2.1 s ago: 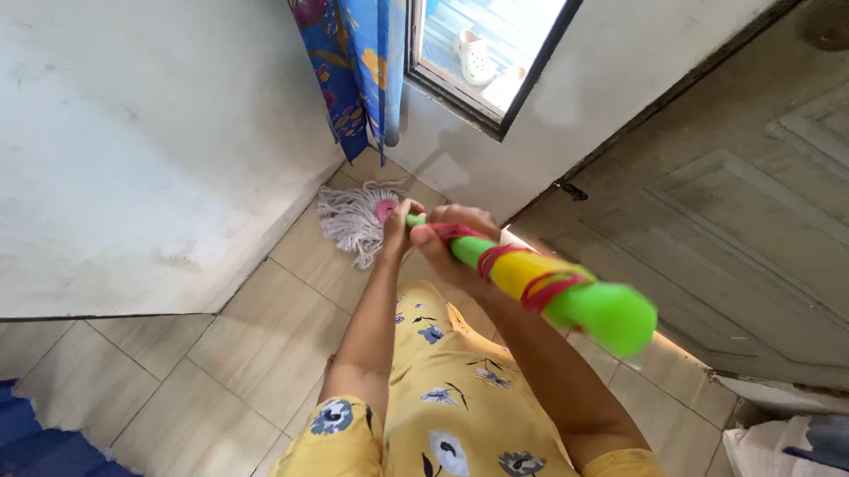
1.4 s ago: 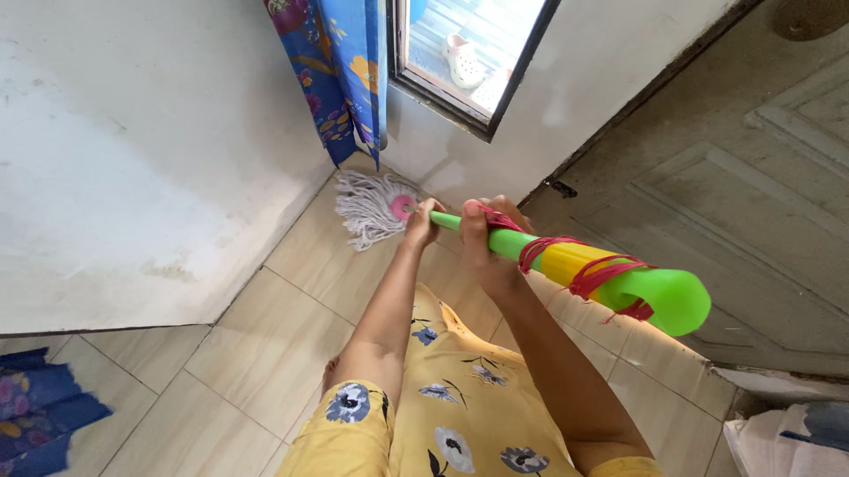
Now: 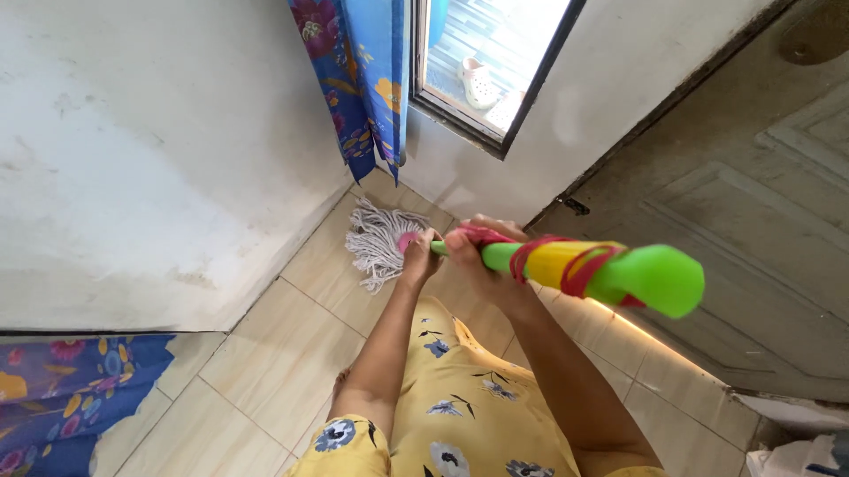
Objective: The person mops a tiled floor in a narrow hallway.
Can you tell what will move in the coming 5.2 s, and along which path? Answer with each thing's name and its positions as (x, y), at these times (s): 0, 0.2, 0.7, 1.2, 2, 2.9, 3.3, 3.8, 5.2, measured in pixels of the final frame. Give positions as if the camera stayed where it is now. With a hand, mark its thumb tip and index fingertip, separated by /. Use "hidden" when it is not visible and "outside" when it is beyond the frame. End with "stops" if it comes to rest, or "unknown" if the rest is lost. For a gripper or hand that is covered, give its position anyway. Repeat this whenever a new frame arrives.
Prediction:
string mop with green handle: (442, 248) (461, 250) (537, 246) (515, 262) (465, 238) (456, 253) (434, 247) (491, 250) (433, 258)
left hand: (445, 247)/(440, 240) (459, 256)/(454, 247) (529, 290)/(526, 278) (522, 254)/(532, 244) (472, 234)/(467, 228) (447, 262)/(440, 256) (439, 244)/(436, 236) (499, 249)/(498, 239) (431, 262)/(428, 251)
right hand: (452, 234)/(463, 250) (484, 210)/(497, 242) (509, 214)/(513, 220) (489, 246)/(503, 266) (474, 228)/(488, 251) (475, 206)/(484, 204) (443, 250)/(455, 258) (493, 214)/(512, 244) (444, 233)/(481, 258)

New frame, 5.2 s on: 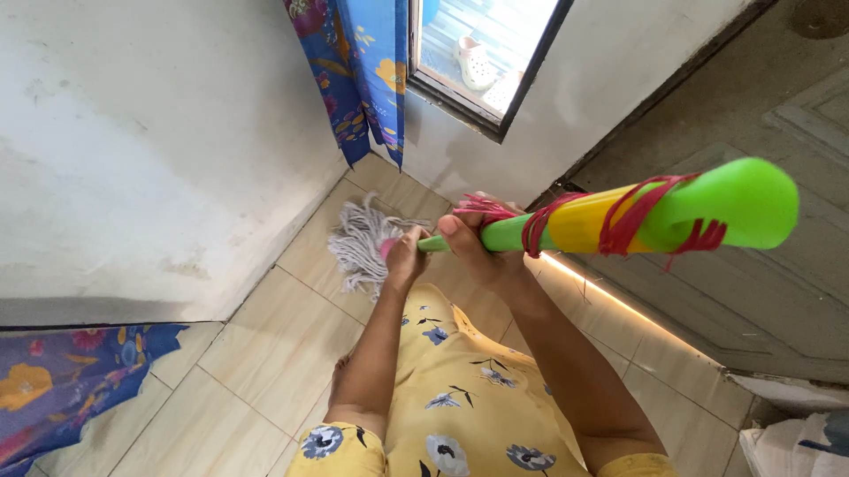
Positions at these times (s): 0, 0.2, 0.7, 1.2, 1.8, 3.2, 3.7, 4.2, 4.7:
string mop with green handle: (432, 244) (438, 241) (495, 248) (514, 230) (440, 242) (502, 218) (455, 231) (456, 218) (487, 223)
left hand: (430, 249)/(427, 238) (432, 247)/(429, 237) (495, 260)/(490, 245) (520, 280)/(519, 267) (445, 235)/(439, 233) (496, 229)/(483, 218) (447, 242)/(438, 230) (447, 218)/(442, 207) (485, 249)/(469, 238)
right hand: (444, 217)/(481, 243) (454, 204)/(475, 241) (508, 174)/(536, 219) (480, 206)/(506, 236) (445, 239)/(480, 260) (554, 158)/(557, 170) (495, 193)/(501, 201) (489, 197)/(495, 212) (511, 133)/(518, 167)

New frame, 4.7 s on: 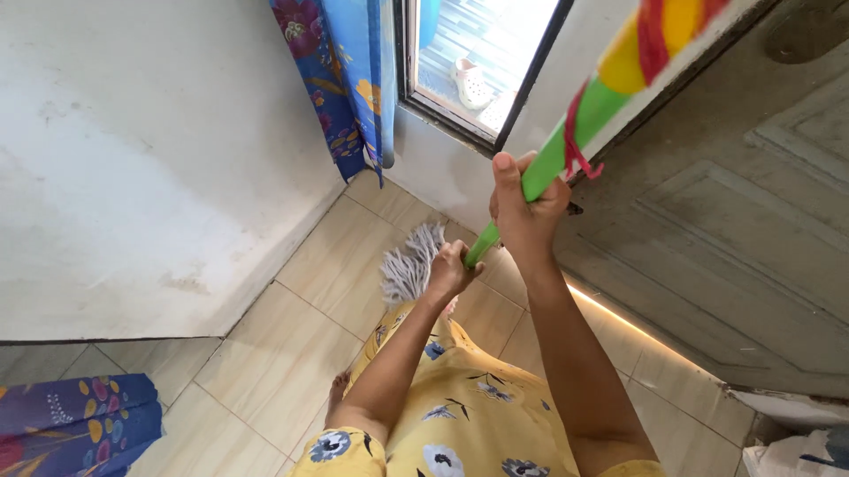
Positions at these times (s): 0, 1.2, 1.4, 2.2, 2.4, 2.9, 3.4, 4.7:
string mop with green handle: (483, 242) (403, 246) (394, 228) (467, 229) (475, 241) (435, 201) (415, 180) (406, 252)
left hand: (483, 266)/(466, 256) (398, 174)/(387, 194) (419, 186)/(404, 200) (483, 154)/(471, 172) (506, 163)/(483, 191) (466, 190)/(458, 161) (457, 141)/(435, 112) (418, 134)/(409, 137)
right hand: (503, 158)/(510, 190) (388, 255)/(407, 228) (407, 240)/(416, 223) (454, 235)/(473, 231) (460, 245)/(478, 231) (393, 260)/(396, 231) (406, 240)/(401, 228) (400, 275)/(417, 242)

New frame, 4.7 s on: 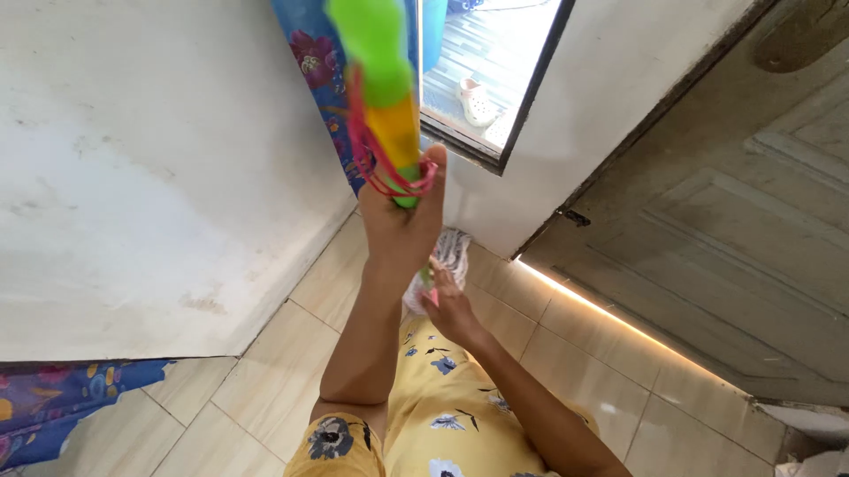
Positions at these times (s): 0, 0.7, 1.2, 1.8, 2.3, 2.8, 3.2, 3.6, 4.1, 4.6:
string mop with green handle: (424, 270) (459, 209) (480, 242) (487, 223) (447, 249) (446, 231) (464, 220) (437, 256) (433, 222) (475, 226)
left hand: (437, 161)/(429, 164) (503, 200)/(500, 171) (480, 156)/(466, 173) (522, 230)/(514, 178) (470, 164)/(461, 166) (480, 196)/(471, 200) (483, 224)/(487, 183) (473, 162)/(466, 165) (466, 191)/(469, 186) (502, 237)/(506, 186)
right hand: (418, 293)/(433, 260) (427, 268)/(428, 261) (479, 260)/(488, 251) (440, 252)/(453, 229) (447, 262)/(455, 247) (443, 273)/(452, 260) (429, 266)/(435, 240) (429, 264)/(438, 252) (423, 277)/(425, 265) (425, 262)/(434, 230)

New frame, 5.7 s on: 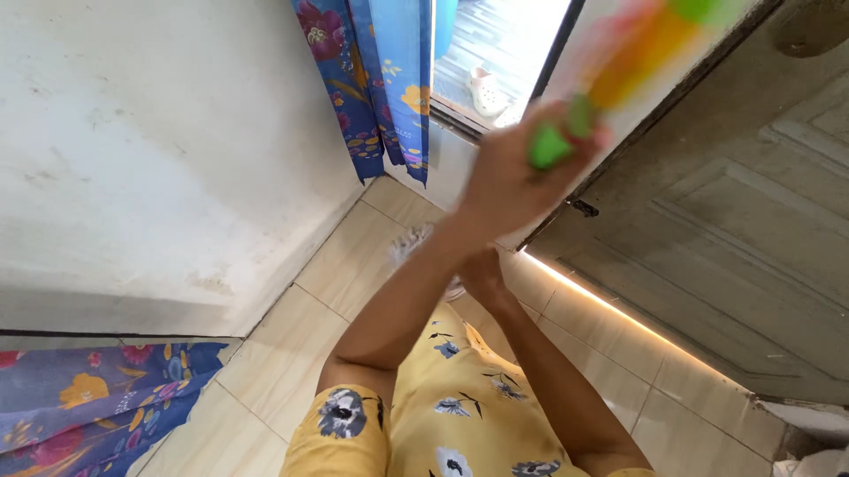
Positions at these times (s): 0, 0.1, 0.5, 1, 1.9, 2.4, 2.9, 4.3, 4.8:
string mop with green handle: (539, 156) (453, 231) (580, 133) (491, 227) (452, 198) (423, 200) (437, 220) (466, 184) (477, 218)
left hand: (592, 138)/(584, 126) (647, 170)/(634, 131) (655, 137)/(628, 96) (559, 118)/(547, 127) (485, 184)/(466, 143) (453, 178)/(434, 154) (471, 216)/(453, 191) (516, 162)/(504, 160) (513, 211)/(513, 183)
right hand: (443, 245)/(446, 236) (443, 241)/(443, 227) (460, 234)/(463, 216) (477, 240)/(490, 231) (426, 245)/(431, 218) (414, 235)/(413, 214) (412, 242)/(418, 214) (459, 235)/(467, 225) (469, 254)/(467, 241)

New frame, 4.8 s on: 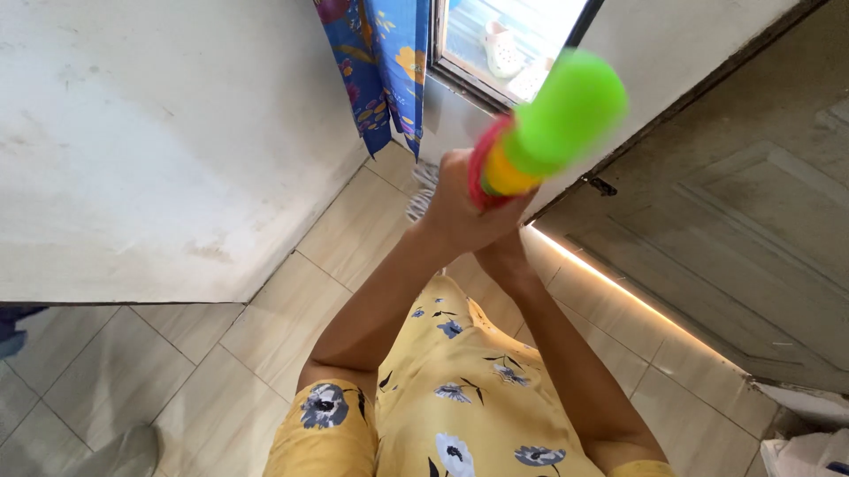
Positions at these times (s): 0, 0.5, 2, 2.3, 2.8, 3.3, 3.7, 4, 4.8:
string mop with green handle: (488, 191) (455, 184) (472, 150) (502, 165) (501, 155) (516, 204) (544, 224) (641, 203) (529, 216)
left hand: (532, 185)/(534, 153) (491, 179)/(476, 131) (528, 121)/(521, 110) (546, 173)/(543, 123) (548, 151)/(533, 96) (609, 119)/(579, 124) (647, 136)/(626, 122) (649, 212)/(642, 179) (510, 223)/(501, 214)
right hand: (477, 227)/(474, 214) (414, 233)/(418, 198) (440, 209)/(442, 201) (416, 216)/(412, 189) (443, 206)/(446, 178) (497, 215)/(516, 203) (562, 227)/(575, 200) (690, 156)/(754, 121) (688, 165)/(685, 178)

